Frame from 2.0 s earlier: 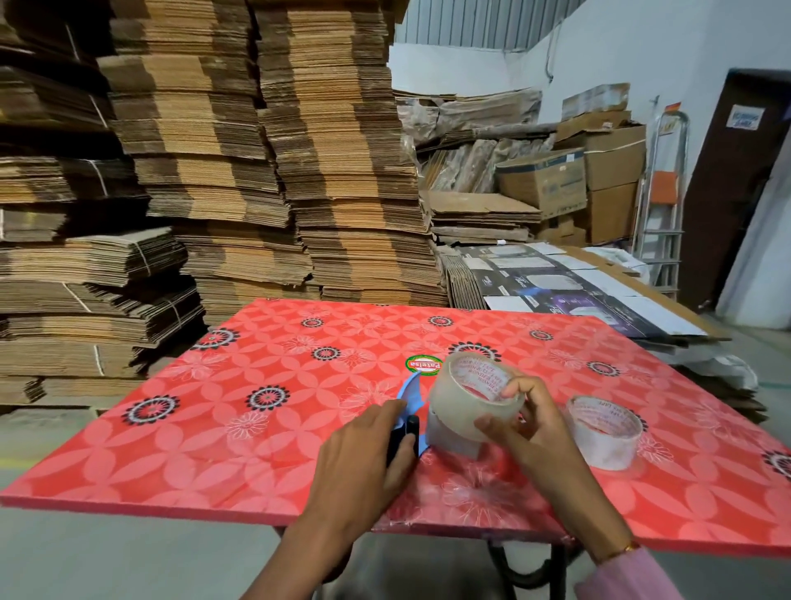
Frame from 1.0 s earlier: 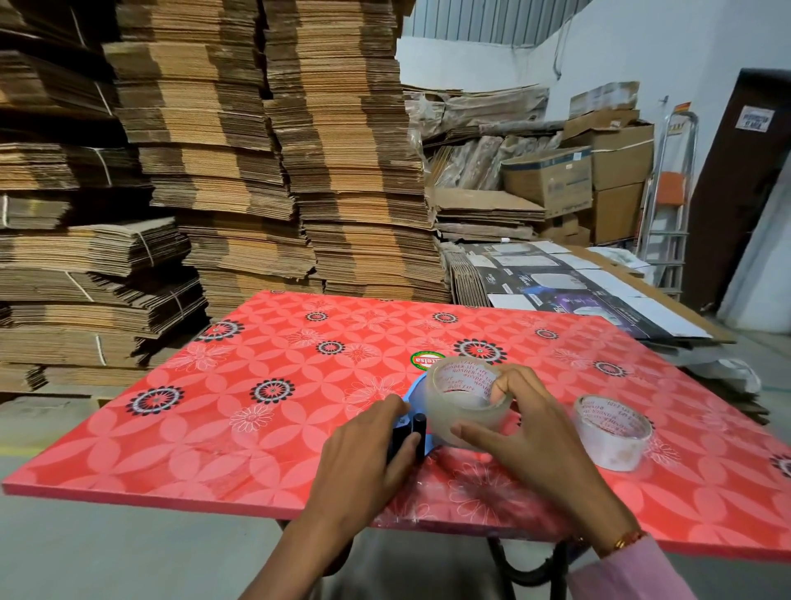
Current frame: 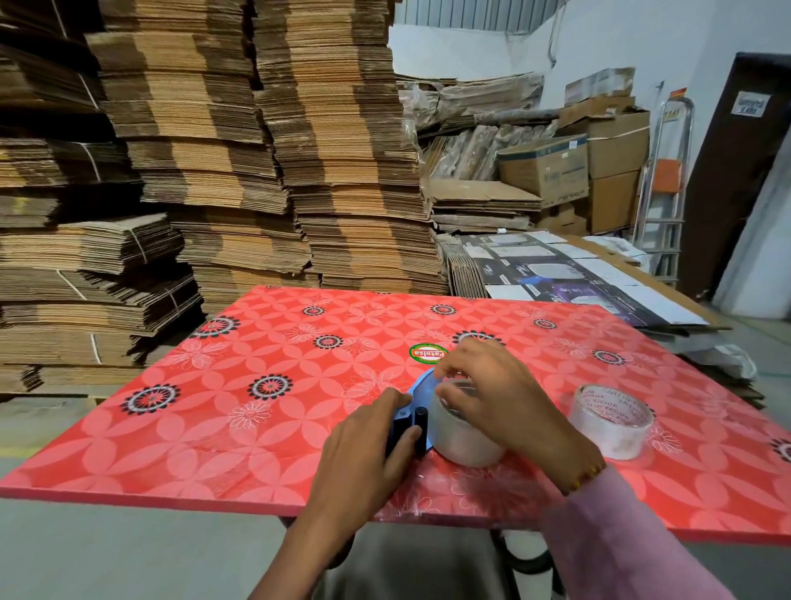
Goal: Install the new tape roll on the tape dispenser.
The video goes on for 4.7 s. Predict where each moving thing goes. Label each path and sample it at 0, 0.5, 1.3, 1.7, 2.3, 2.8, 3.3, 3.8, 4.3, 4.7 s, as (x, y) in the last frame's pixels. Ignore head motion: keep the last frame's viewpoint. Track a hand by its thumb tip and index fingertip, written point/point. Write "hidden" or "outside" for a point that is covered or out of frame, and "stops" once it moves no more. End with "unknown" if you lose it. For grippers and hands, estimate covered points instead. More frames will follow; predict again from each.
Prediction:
full clear tape roll: (468, 429) (467, 432) (463, 444) (455, 442) (458, 441) (465, 434) (467, 442) (471, 440) (475, 443) (476, 448)
blue tape dispenser: (419, 412) (409, 419) (406, 420) (406, 422) (410, 424) stops
left hand: (420, 429)/(413, 409) (418, 426)/(405, 386) (403, 419)/(408, 398) (404, 417)/(410, 398) (404, 420)/(413, 395) (393, 417)/(410, 394) (394, 417)/(415, 394) (397, 416)/(411, 396) (401, 414)/(417, 395) (401, 416)/(412, 389)
right hand: (440, 388)/(437, 383) (438, 390)/(442, 395) (440, 399)/(429, 404) (448, 406)/(434, 404) (416, 388)/(420, 401) (413, 387)/(416, 400) (413, 393)/(416, 404) (409, 394)/(412, 403) stops

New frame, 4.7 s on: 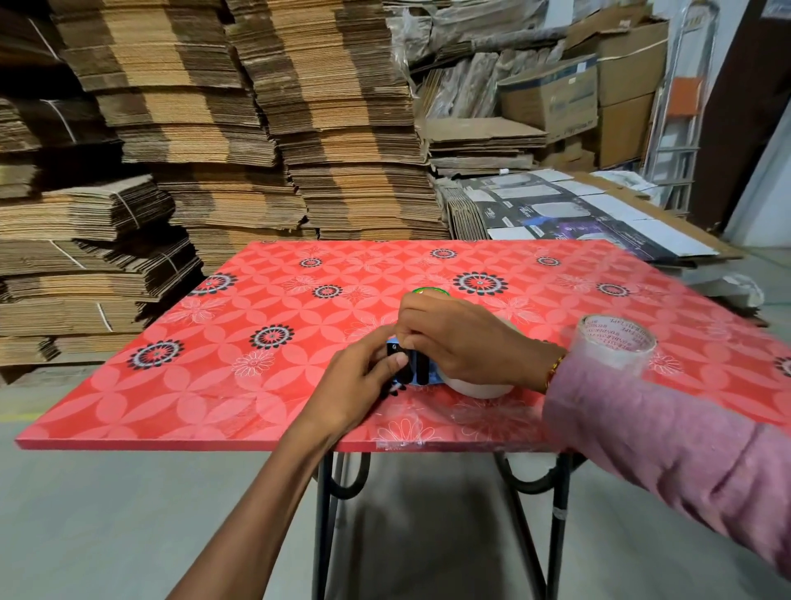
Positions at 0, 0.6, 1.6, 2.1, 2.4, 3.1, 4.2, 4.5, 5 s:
full clear tape roll: (477, 380) (476, 382) (463, 380) (450, 385) (450, 385) (459, 391) (458, 388) (457, 387) (462, 379)
blue tape dispenser: (415, 364) (413, 362) (412, 354) (409, 353) (409, 355) (404, 357) (400, 363) (399, 366) (402, 360)
left hand: (402, 354)/(411, 328) (407, 363)/(402, 377) (398, 359)/(392, 369) (394, 370)/(385, 373) (392, 365)/(384, 371) (384, 367)/(382, 370) (382, 369)/(385, 376) (385, 380)/(392, 384) (382, 366)/(385, 375)
right hand: (405, 335)/(410, 342) (407, 333)/(411, 344) (432, 328)/(432, 338) (427, 334)/(427, 338) (429, 332)/(427, 339) (405, 358)/(397, 343) (402, 348)/(392, 350) (391, 349)/(388, 350) (393, 318)/(393, 329)

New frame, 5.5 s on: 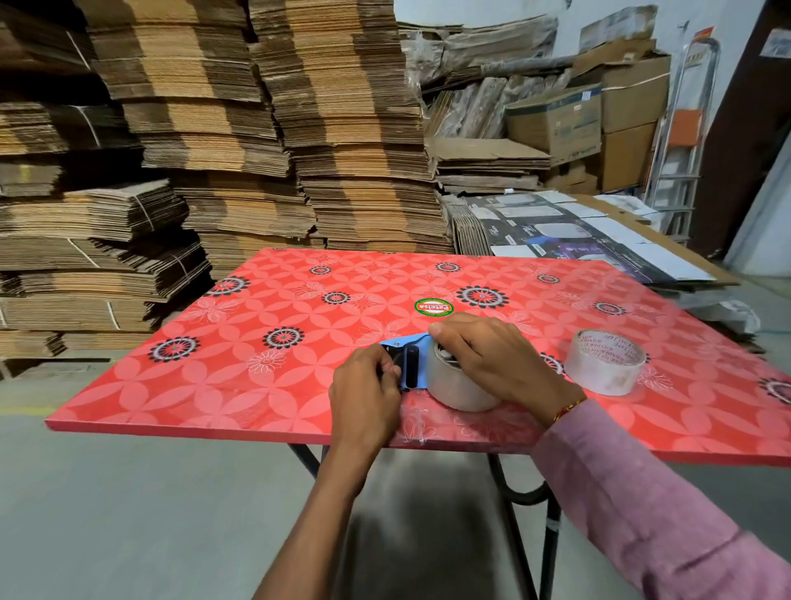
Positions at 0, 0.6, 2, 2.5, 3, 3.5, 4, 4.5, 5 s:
full clear tape roll: (462, 379) (461, 378) (469, 383) (464, 383) (464, 375) (450, 360) (419, 321) (432, 284) (471, 222)
blue tape dispenser: (413, 361) (410, 362) (414, 372) (410, 372) (402, 362) (393, 338) (377, 302) (391, 260) (420, 180)
left hand: (386, 367)/(389, 375) (375, 372)/(367, 380) (369, 388)/(368, 386) (372, 379)/(372, 371) (367, 360)/(361, 332) (358, 335)/(361, 322) (351, 295)/(361, 288) (367, 254)/(375, 242) (409, 133)/(405, 172)
right hand: (434, 326)/(454, 358) (429, 328)/(433, 348) (448, 354)/(436, 351) (431, 370)/(428, 339) (427, 374)/(412, 335) (415, 353)/(398, 321) (396, 315)/(388, 288) (414, 259)/(403, 265) (453, 201)/(427, 208)

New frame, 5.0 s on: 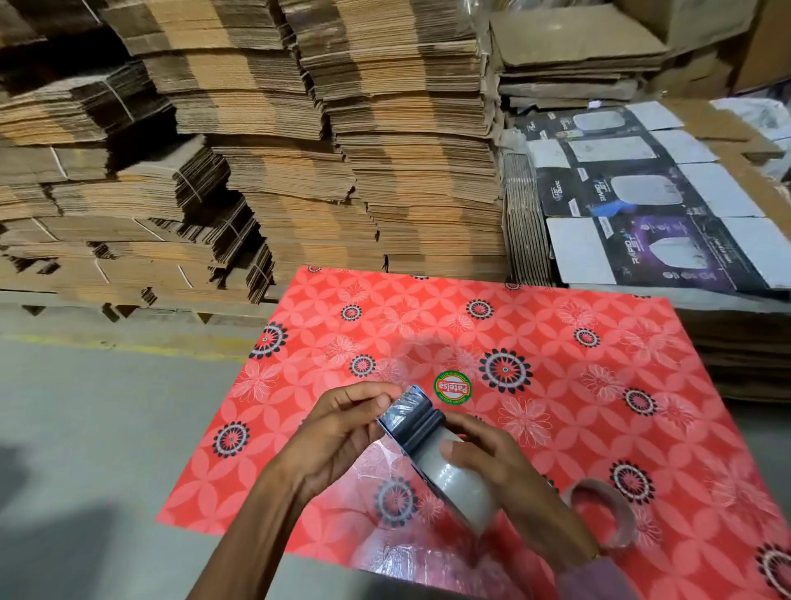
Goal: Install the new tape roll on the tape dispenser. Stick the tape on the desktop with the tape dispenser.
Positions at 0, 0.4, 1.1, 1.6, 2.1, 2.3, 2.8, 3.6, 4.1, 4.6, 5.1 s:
full clear tape roll: (459, 481) (456, 489) (409, 477) (414, 476) (405, 511) (392, 511) (394, 587) hidden hidden hidden hidden
blue tape dispenser: (415, 423) (414, 427) (386, 423) (407, 423) (433, 451) (428, 458) (409, 542) outside outside stops
left hand: (400, 410)/(403, 397) (385, 404)/(403, 403) (399, 417)/(369, 408) (409, 425)/(402, 416) (416, 440)/(420, 416) (410, 444)/(424, 417) (404, 471)/(413, 453) (434, 553)/(431, 561) (443, 552)/(440, 554) (443, 537)/(452, 496) (456, 566)/(457, 492)
right hand: (443, 459)/(425, 426) (440, 467)/(425, 426) (386, 455)/(413, 406) (386, 458)/(431, 419) (447, 418)/(418, 453) (422, 435)/(400, 452) (427, 509)/(425, 577) outside outside outside outside

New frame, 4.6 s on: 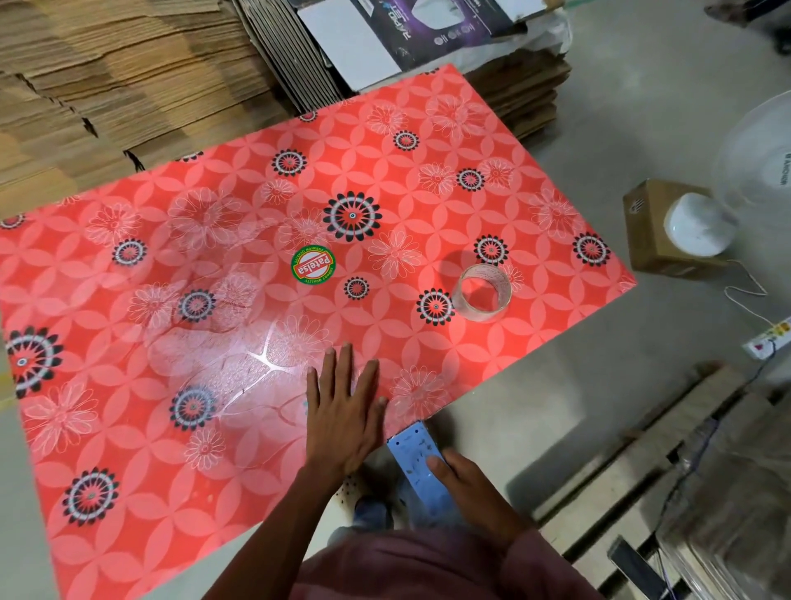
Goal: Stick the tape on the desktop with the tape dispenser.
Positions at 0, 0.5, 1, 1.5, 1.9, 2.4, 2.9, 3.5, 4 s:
blue tape dispenser: (423, 468) (423, 467) (422, 469) (424, 468) (426, 469) (427, 467) (426, 469) (438, 488) (436, 486)
left hand: (384, 396)/(371, 360) (406, 408)/(374, 354) (389, 382)/(371, 358) (405, 420)/(381, 351) (388, 413)/(378, 349) (407, 401)/(377, 342) stops
right hand: (426, 458)/(428, 476) (428, 457)/(427, 476) (427, 454)/(431, 478) (427, 456)/(425, 474) (428, 455)/(434, 477) (419, 469)/(419, 472) (426, 464)/(421, 472) (435, 483)/(436, 495) (433, 474)/(442, 505)

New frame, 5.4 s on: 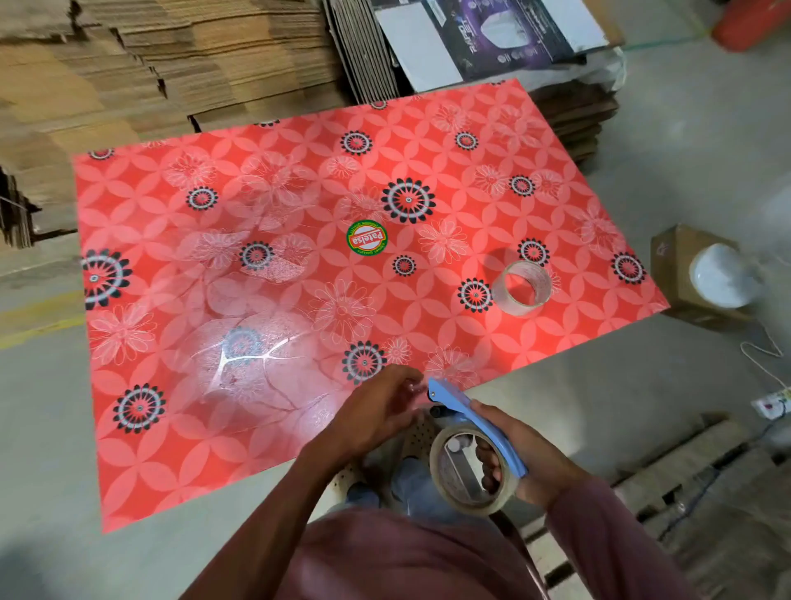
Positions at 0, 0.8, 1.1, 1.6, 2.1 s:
full clear tape roll: (472, 468) (438, 407) (425, 388) (428, 301) (416, 280)
blue tape dispenser: (470, 419) (390, 383) (380, 372) (386, 301) (378, 283)
left hand: (421, 413)/(423, 380) (342, 386)/(346, 387) (332, 379)/(338, 382) (349, 325)/(352, 327) (353, 304)/(353, 305)
right hand: (475, 404)/(451, 416) (447, 357)/(423, 378) (420, 380)/(414, 361) (416, 282)/(409, 267) (412, 257)/(401, 255)

